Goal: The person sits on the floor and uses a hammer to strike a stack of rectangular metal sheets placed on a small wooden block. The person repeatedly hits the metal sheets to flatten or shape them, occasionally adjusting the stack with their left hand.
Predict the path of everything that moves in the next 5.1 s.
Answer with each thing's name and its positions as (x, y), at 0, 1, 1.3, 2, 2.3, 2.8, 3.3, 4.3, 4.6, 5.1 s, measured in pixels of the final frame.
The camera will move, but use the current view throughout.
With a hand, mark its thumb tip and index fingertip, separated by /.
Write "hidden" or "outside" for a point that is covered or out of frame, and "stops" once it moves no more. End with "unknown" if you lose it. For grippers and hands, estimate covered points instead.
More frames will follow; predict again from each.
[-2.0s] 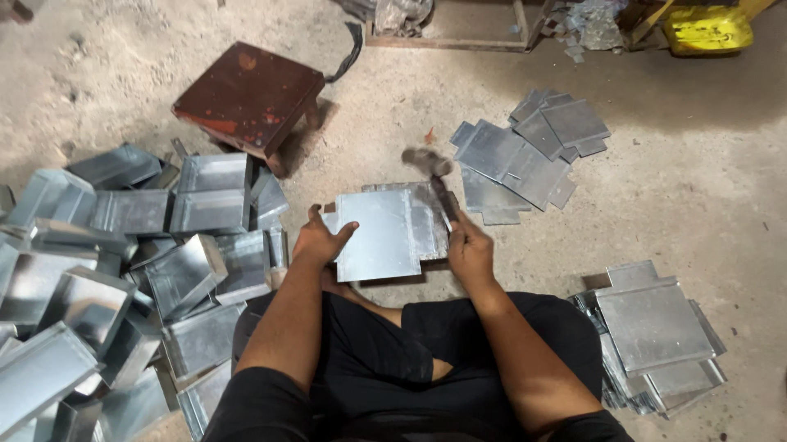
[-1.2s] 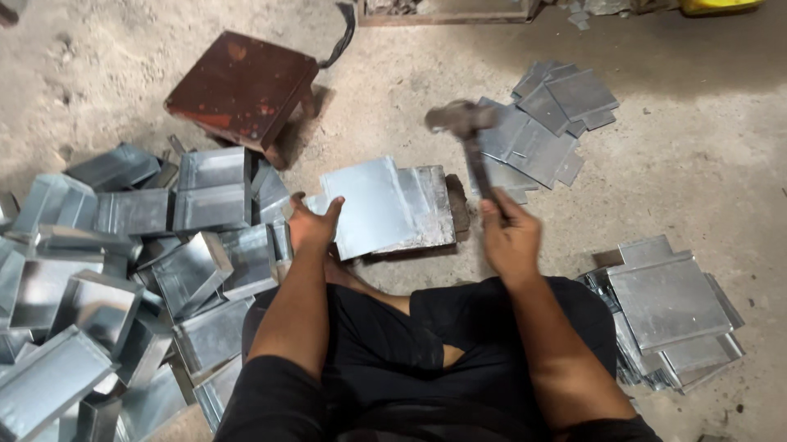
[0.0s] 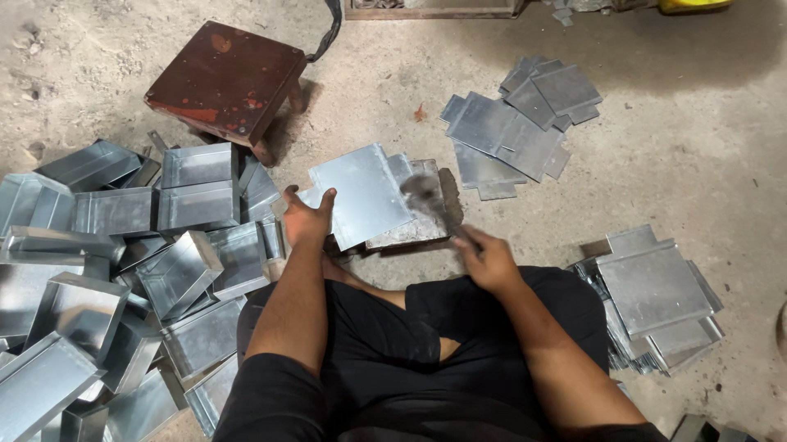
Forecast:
metal hammer: (437, 211) (434, 202) (460, 161) (416, 183) (415, 189) (427, 202) (430, 209) (428, 203) stops
notched metal sheet: (359, 195) (370, 209) (371, 211) (369, 211) (364, 215) (342, 211) (507, 116) (535, 132) stops
notched metal sheet: (653, 287) (653, 287) (653, 287) (653, 287) (653, 287) (653, 287) (653, 287) (665, 281) (662, 283) (521, 202)
left hand: (336, 193)/(292, 189) (346, 203)/(303, 190) (346, 203)/(303, 192) (344, 206)/(301, 193) (336, 210)/(297, 198) (284, 208)/(283, 198) (436, 167)/(414, 145) (367, 217)/(365, 212) (363, 217)/(359, 209) (365, 211)/(369, 211)
right hand: (457, 243)/(457, 233) (448, 228)/(452, 217) (461, 208)/(460, 194) (435, 213)/(438, 200) (433, 219)/(436, 213) (429, 232)/(435, 222) (428, 237)/(440, 202) (590, 235)/(652, 201) (590, 240)/(650, 202) (494, 217)/(521, 140)

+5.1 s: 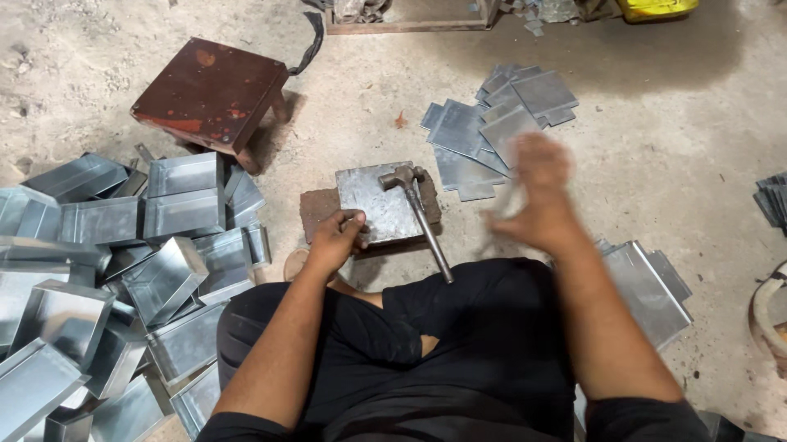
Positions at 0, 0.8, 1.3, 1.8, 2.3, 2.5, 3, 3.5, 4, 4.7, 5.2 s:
metal hammer: (418, 210) (435, 224) (430, 228) (444, 178) (415, 179) (439, 150) (412, 184) (474, 162) (562, 123) (573, 138) (469, 115)
notched metal sheet: (508, 203) (359, 222) (352, 232) (361, 225) (363, 223) (365, 225) stops
left hand: (360, 215)/(363, 214) (311, 210)/(299, 210) (316, 214)/(290, 216) (333, 215)/(303, 216) (335, 213)/(308, 217) (336, 214)/(306, 216) stops
right hand: (484, 219)/(508, 145) (430, 227)/(443, 212) (429, 241)/(446, 222) (443, 209)/(454, 177) (431, 201)/(438, 168) (443, 187)/(459, 154) (425, 204)/(429, 179) (452, 186)/(461, 168) (500, 163)/(511, 145) (500, 169)/(514, 143) (463, 166)/(480, 137)

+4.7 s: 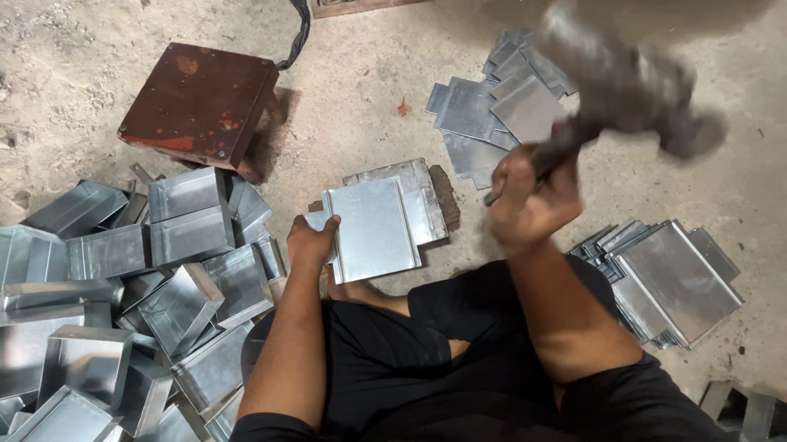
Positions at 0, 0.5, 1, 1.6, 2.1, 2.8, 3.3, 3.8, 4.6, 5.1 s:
metal hammer: (590, 123) (464, 105) (425, 151) (422, 176) (456, 166) (423, 189) (551, 162) (689, 35) (530, 179) (673, 77)
right hand: (509, 170)/(522, 137) (465, 167)/(480, 132) (441, 188)/(451, 157) (440, 201)/(445, 177) (457, 191)/(461, 180) (447, 199)/(453, 182) (518, 185)/(522, 158) (565, 143)/(580, 107) (496, 200)/(500, 178) (558, 177)/(562, 133)

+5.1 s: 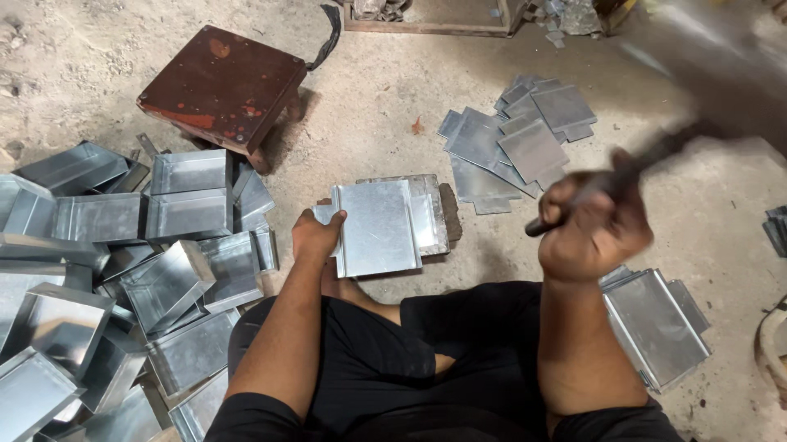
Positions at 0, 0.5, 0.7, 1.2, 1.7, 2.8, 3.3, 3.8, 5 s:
metal hammer: (682, 135) (497, 133) (684, 192) (565, 110) (454, 175) (499, 201) (697, 179) (523, 122) (440, 180)
left hand: (344, 212)/(316, 219) (346, 210)/(317, 218) (345, 211)/(318, 218) (340, 208)/(317, 213) (340, 205)/(317, 209) (339, 205)/(318, 211) (335, 206)/(316, 211) (329, 209)/(312, 215) (319, 204)/(305, 210)
right hand: (572, 206)/(580, 168) (494, 193)/(501, 171) (581, 225)/(580, 196) (533, 180)/(539, 158) (463, 216)/(468, 202) (480, 239)/(485, 214) (565, 216)/(574, 180) (513, 192)/(521, 167) (456, 228)/(462, 209)

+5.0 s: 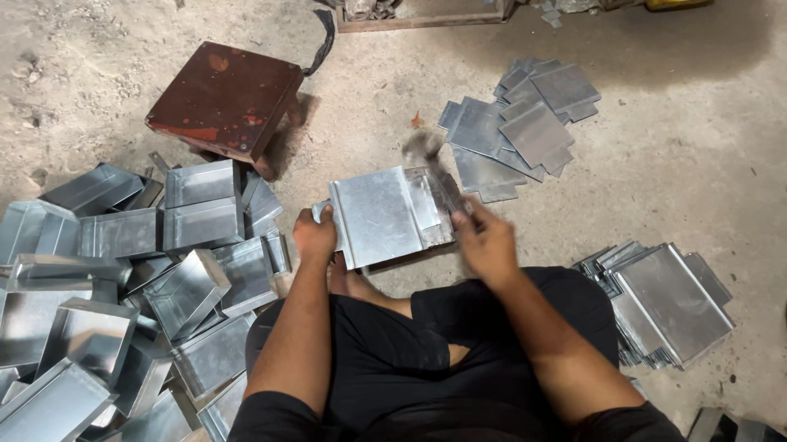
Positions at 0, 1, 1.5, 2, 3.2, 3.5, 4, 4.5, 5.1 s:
metal hammer: (440, 176) (668, 226) (622, 122) (436, 171) (423, 215) (593, 100) (451, 178) (426, 228) (495, 209)
notched metal sheet: (376, 217) (373, 220) (368, 212) stops
right hand: (459, 221)/(465, 203) (532, 236)/(538, 205) (552, 191)/(567, 159) (454, 220)/(461, 200) (447, 242)/(451, 232) (547, 180)/(553, 151) (465, 220)/(475, 202) (458, 248)/(463, 230) (478, 239)/(483, 217)

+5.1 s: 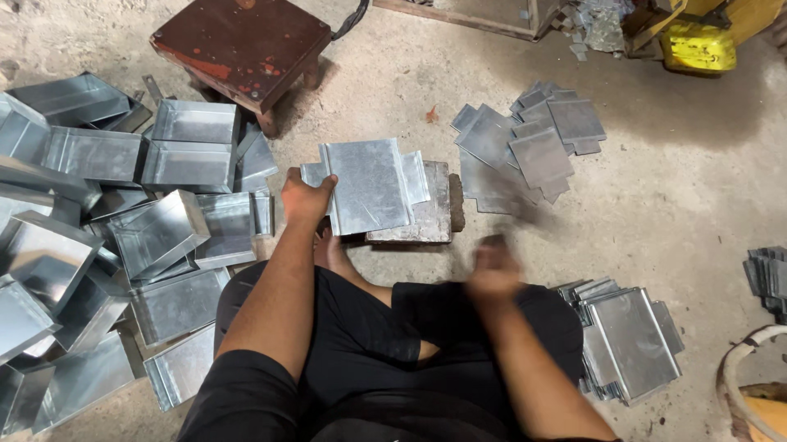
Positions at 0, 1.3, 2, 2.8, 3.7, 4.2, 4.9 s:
metal hammer: (507, 215) (541, 229) (462, 222) (436, 207) (521, 198) (454, 223) (702, 213)
left hand: (334, 180)/(300, 174) (331, 174)/(301, 171) (328, 173)/(297, 170) (326, 172)/(296, 170) (323, 172)/(296, 174) (324, 178)/(295, 164) (318, 176)/(308, 154)
right hand: (484, 240)/(493, 220) (491, 239)/(508, 214) (459, 245)/(469, 224) (450, 246)/(457, 228) (501, 251)/(506, 231) (459, 258)/(458, 259) (624, 231)/(661, 206)

